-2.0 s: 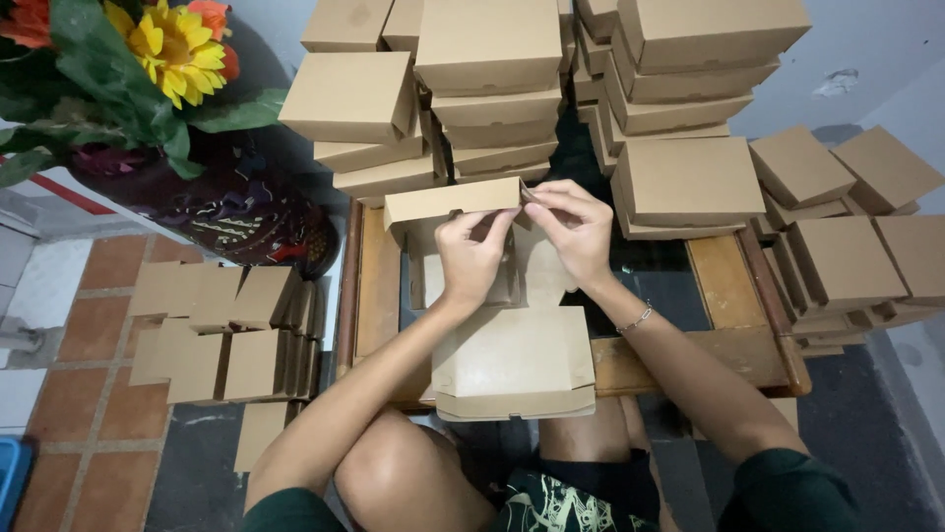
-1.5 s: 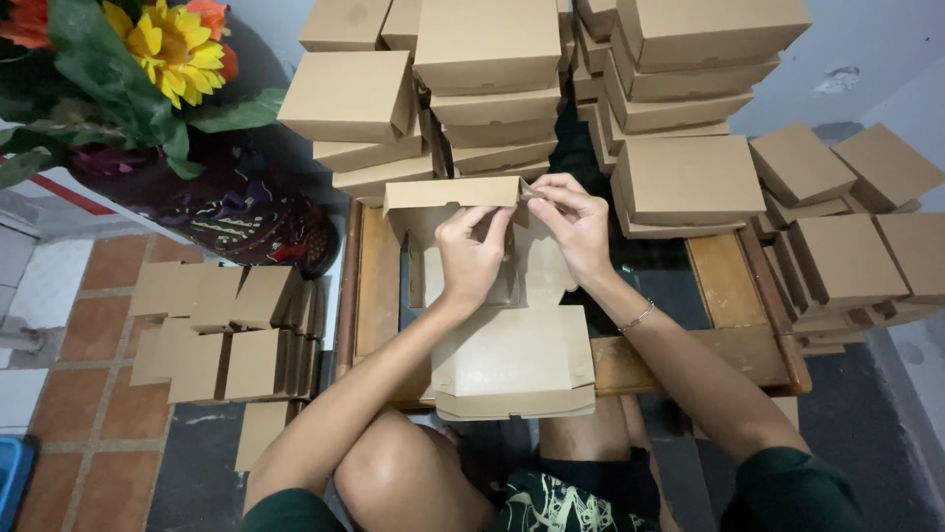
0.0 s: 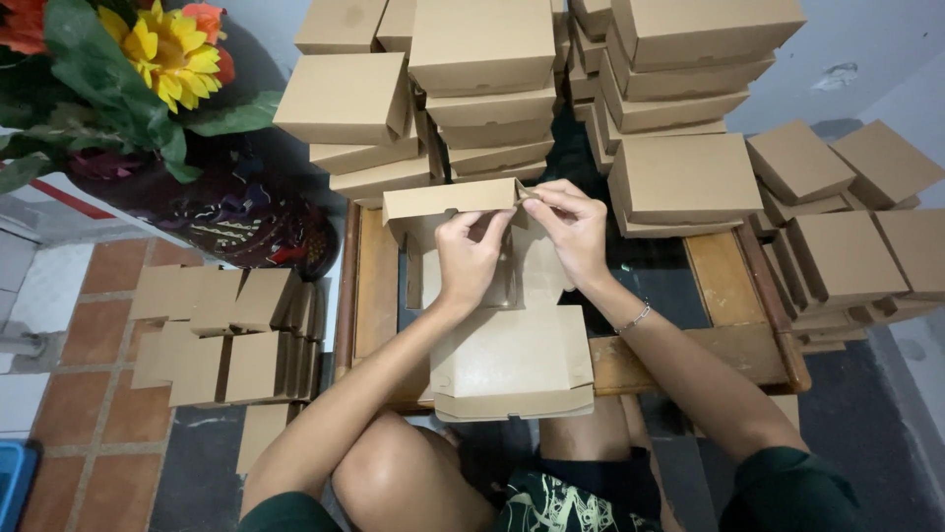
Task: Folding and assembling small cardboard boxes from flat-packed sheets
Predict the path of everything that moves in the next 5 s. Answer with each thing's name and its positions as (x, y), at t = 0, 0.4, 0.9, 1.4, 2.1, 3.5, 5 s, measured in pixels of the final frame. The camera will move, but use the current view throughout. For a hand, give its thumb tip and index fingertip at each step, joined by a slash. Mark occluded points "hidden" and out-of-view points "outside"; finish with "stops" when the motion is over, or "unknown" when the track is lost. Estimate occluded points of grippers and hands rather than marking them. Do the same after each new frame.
brown cardboard clamshell box: (452, 241) (449, 237) (453, 237) (453, 238) (454, 239) (451, 234) (470, 236)
left hand: (513, 210)/(511, 206) (505, 208)/(508, 203) (508, 209)/(512, 209) (509, 210)/(512, 214) (506, 215)/(508, 210) (510, 215)/(500, 206) (553, 239)/(545, 247)
right hand: (526, 203)/(526, 190) (525, 205)/(528, 191) (526, 204)/(528, 196) (518, 210)/(519, 205) (517, 211)/(517, 206) (515, 215)/(509, 203) (571, 228)/(528, 206)

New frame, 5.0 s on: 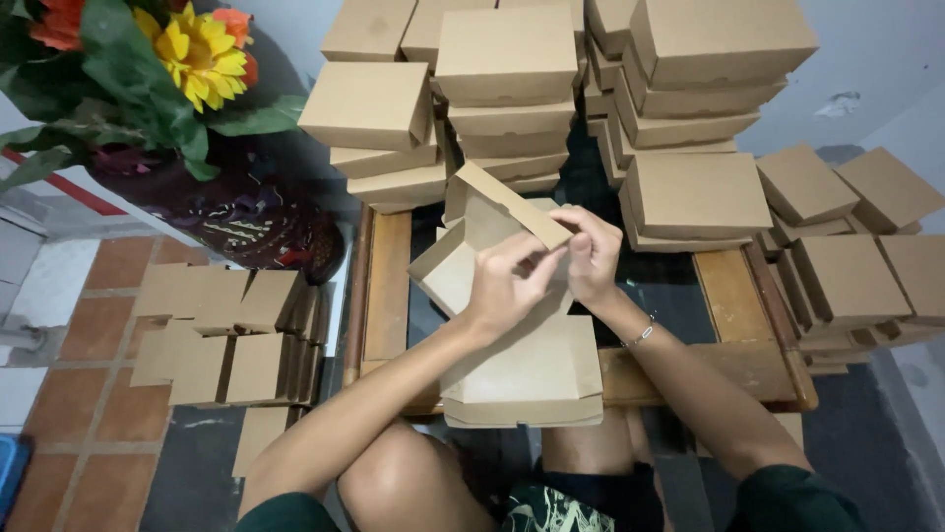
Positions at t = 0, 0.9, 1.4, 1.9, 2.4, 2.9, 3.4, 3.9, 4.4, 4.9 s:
brown cardboard clamshell box: (484, 244) (474, 249) (498, 248) (503, 252) (503, 246) (496, 225) (494, 224) (489, 233) (504, 227) (528, 207)
left hand: (565, 250)/(558, 258) (540, 257)/(543, 252) (584, 287)/(576, 277) (560, 228)/(546, 164) (468, 218)/(483, 147) (430, 189)/(398, 137) (424, 182)/(405, 141) (422, 194)/(405, 155) (433, 188)/(431, 169) (449, 216)/(457, 197)
right hand: (584, 239)/(541, 218) (546, 217)/(553, 198) (559, 204)/(560, 193) (557, 205)/(548, 189) (548, 214)/(568, 175) (528, 220)/(547, 227) (544, 208)/(547, 210) (529, 222)/(529, 210) (552, 199)/(553, 190) (562, 177)/(561, 163)

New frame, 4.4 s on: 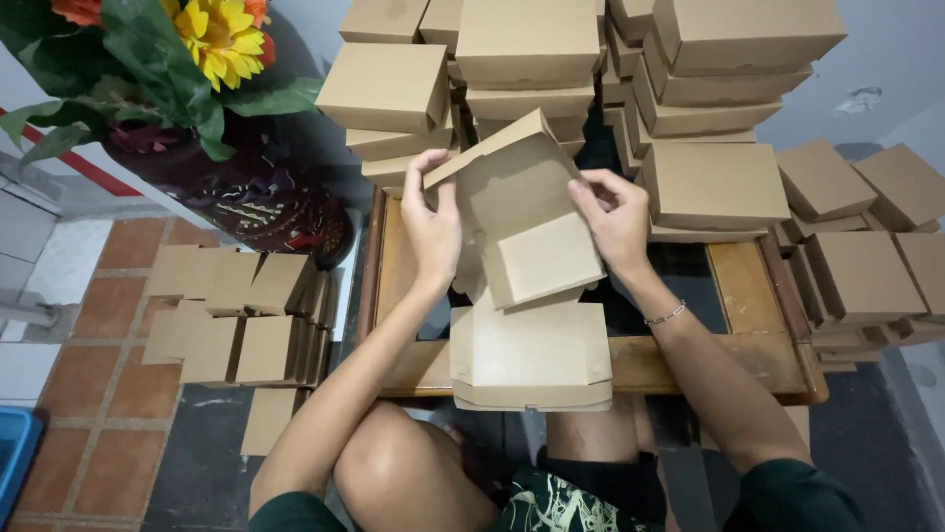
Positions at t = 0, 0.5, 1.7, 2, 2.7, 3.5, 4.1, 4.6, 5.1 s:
brown cardboard clamshell box: (520, 214) (544, 195) (565, 229) (549, 221) (541, 228) (556, 229) (555, 235) stops
left hand: (450, 172)/(448, 153) (463, 201)/(472, 183) (482, 230)/(486, 241) (489, 219)/(485, 205) (500, 205)/(491, 190) (514, 204)/(513, 192) (501, 195)/(504, 188) (491, 192)/(497, 191) (492, 197)/(497, 192)
right hand: (568, 187)/(570, 178) (581, 164)/(581, 150) (496, 280)/(495, 261) (484, 248)/(485, 241) (513, 204)/(509, 198) (519, 209)/(520, 203) (518, 206)/(520, 194) (519, 201)/(517, 200) (514, 195)/(515, 201)

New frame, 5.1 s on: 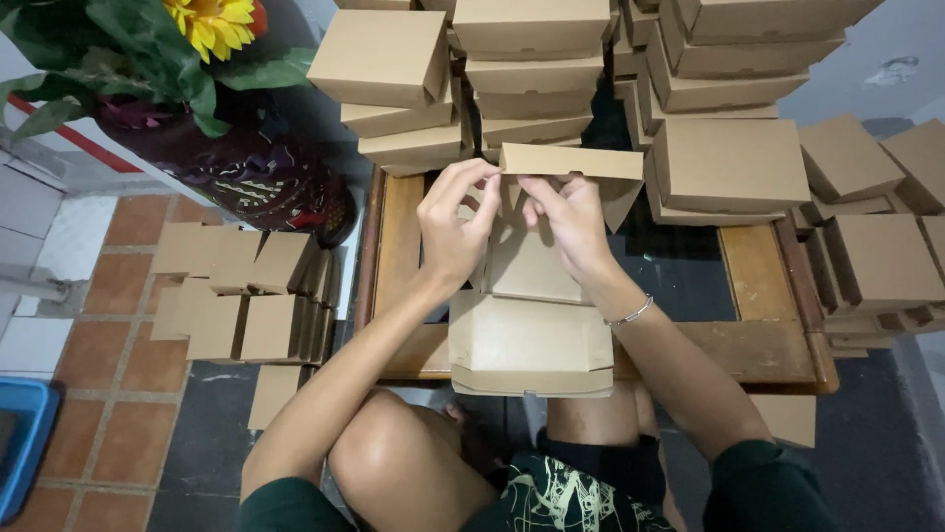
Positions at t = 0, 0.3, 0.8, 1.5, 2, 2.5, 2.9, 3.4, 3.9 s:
brown cardboard clamshell box: (558, 219) (557, 217) (558, 213) (555, 203) (554, 202) (554, 202) (549, 201) (532, 203) (533, 211)
left hand: (494, 174)/(499, 169) (494, 174)/(499, 170) (494, 172)/(499, 166) (496, 177)/(500, 166) (500, 178)/(502, 166) (500, 179)/(501, 166) (502, 179)/(500, 164) (510, 182)/(492, 140) (521, 189)/(501, 138)
right hand: (518, 173)/(519, 179) (515, 174)/(518, 181) (516, 175)/(513, 172) (519, 182)/(514, 171) (514, 187)/(511, 177) (511, 191)/(510, 182) (513, 193)/(511, 187) (521, 205)/(518, 183) (606, 428)/(612, 434)

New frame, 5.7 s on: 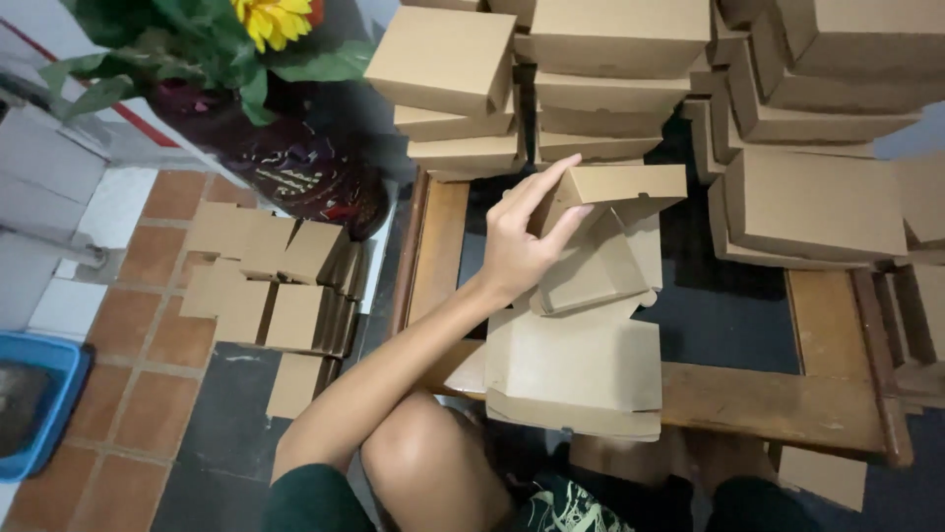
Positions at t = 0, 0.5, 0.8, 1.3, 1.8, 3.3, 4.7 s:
brown cardboard clamshell box: (602, 236) (583, 241) (585, 247) (583, 241) (573, 299) (562, 228) (630, 272)
left hand: (587, 205)/(575, 154) (592, 213)/(580, 158) (593, 213)/(581, 156) (589, 186)/(563, 116) (594, 200)/(558, 84) (488, 153)/(475, 122) (565, 339)/(593, 219)

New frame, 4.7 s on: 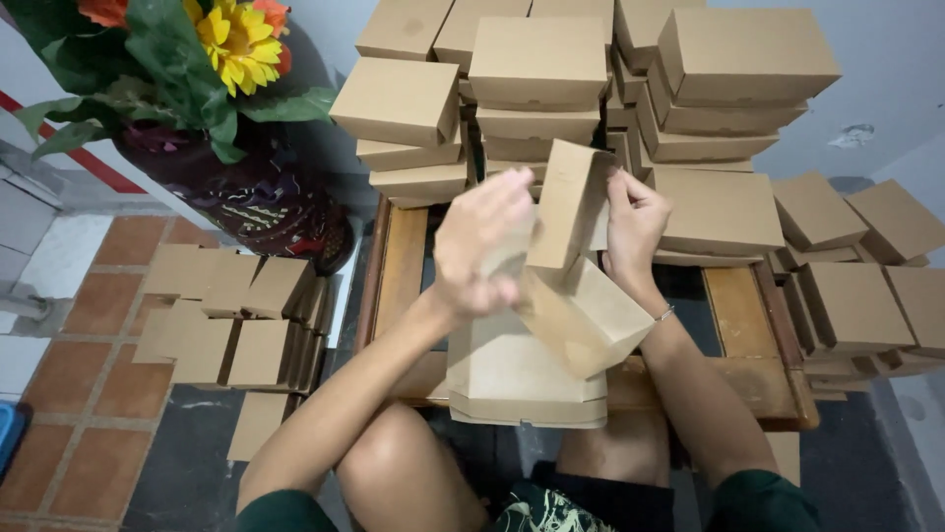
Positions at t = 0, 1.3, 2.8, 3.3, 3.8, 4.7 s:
brown cardboard clamshell box: (579, 263) (540, 186) (541, 234) (550, 228) (551, 229) (534, 244)
left hand: (520, 301)/(539, 196) (554, 241)/(472, 145) (567, 258)/(562, 221) (560, 253)/(554, 221) (564, 265)/(560, 216) (507, 197)/(505, 189)
right hand: (615, 174)/(599, 173) (673, 206)/(621, 151) (593, 278)/(568, 171) (607, 273)/(584, 171) (600, 293)/(585, 180) (558, 317)/(548, 190)

